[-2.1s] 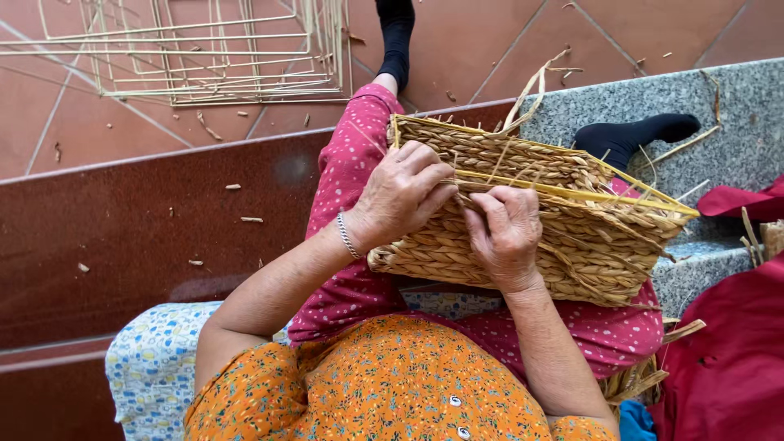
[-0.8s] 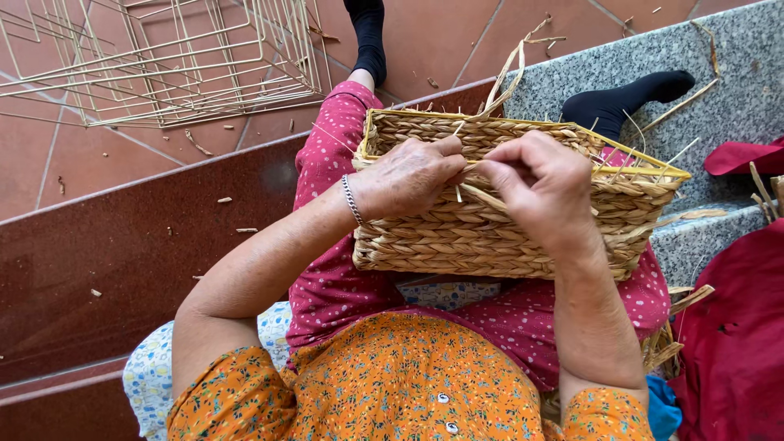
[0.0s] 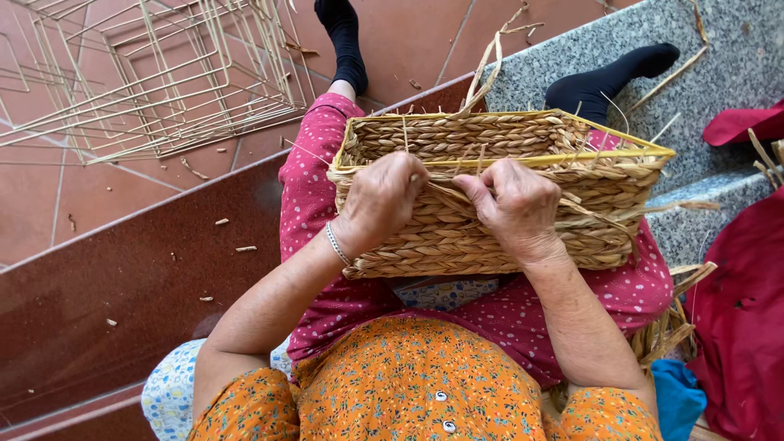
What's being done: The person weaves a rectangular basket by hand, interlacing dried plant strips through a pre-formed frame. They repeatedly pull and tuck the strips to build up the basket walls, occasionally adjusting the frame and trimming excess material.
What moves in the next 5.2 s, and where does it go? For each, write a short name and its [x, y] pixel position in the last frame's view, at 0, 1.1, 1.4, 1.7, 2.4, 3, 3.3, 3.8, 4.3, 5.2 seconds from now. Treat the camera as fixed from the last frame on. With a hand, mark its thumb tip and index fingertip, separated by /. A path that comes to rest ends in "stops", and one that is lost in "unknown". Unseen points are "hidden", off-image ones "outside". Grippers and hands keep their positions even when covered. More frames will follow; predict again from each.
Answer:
woven rectangular basket: [492, 198] [485, 197] [484, 199] [485, 194] [478, 186] [486, 195] [486, 216] [479, 207] stops
dried plant strip: hidden hidden hidden hidden [663, 364] [729, 322] [591, 257] [559, 221] [576, 228] [573, 218]
left hand: [423, 173]/[417, 172] [395, 149]/[395, 147] [399, 150]/[396, 150] [396, 145]/[396, 144] [392, 136]/[387, 137] [400, 162]/[397, 151] [405, 193]/[409, 188] [405, 214]/[407, 204] [410, 163]/[426, 116] [449, 189]/[445, 177]
right hand: [458, 179]/[490, 186] [661, 311]/[665, 309] [650, 300]/[654, 299] [644, 284]/[647, 283] [658, 290]/[667, 283] [701, 235]/[700, 237] [459, 190]/[471, 187] [426, 183]/[443, 186] [485, 193]/[497, 189] [471, 168]/[471, 157]

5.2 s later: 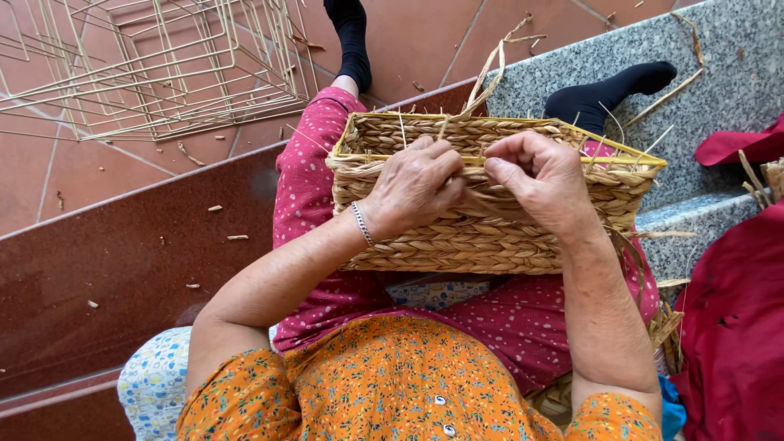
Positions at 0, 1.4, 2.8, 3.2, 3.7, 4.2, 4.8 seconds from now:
dried plant strip: [588, 214] [560, 215] [587, 216] [554, 199] [572, 251] [517, 191] [495, 153]
left hand: [462, 179]/[459, 166] [471, 161]/[474, 159] [476, 170]/[467, 160] [467, 169]/[467, 160] [473, 168]/[468, 169] [478, 179]/[473, 175] [480, 183]/[475, 177]
right hand: [488, 158]/[489, 147] [518, 228]/[530, 219] [491, 187]/[511, 192] [500, 212]/[520, 199] [582, 257]/[584, 245] [502, 190]/[509, 180] [480, 199]/[489, 185]

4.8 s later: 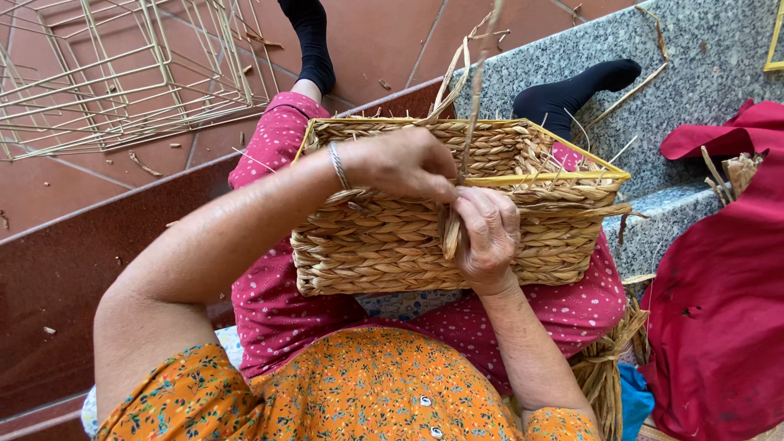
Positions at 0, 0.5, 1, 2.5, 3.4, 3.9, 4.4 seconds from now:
dried plant strip: [466, 159] [493, 153] [454, 199] [517, 163] [506, 175] [502, 177] [506, 202]
left hand: [452, 191]/[447, 182] [439, 178]/[459, 177] [429, 163]/[424, 164] [489, 180]/[486, 178] [487, 196]/[485, 186] [482, 161]/[476, 164] [472, 230]/[484, 219]
right hand: [451, 209]/[458, 196] [446, 216]/[455, 197] [453, 217]/[462, 210] [455, 232]/[448, 223] [479, 211]/[493, 192] [493, 210]/[507, 203] [501, 215]/[517, 199]

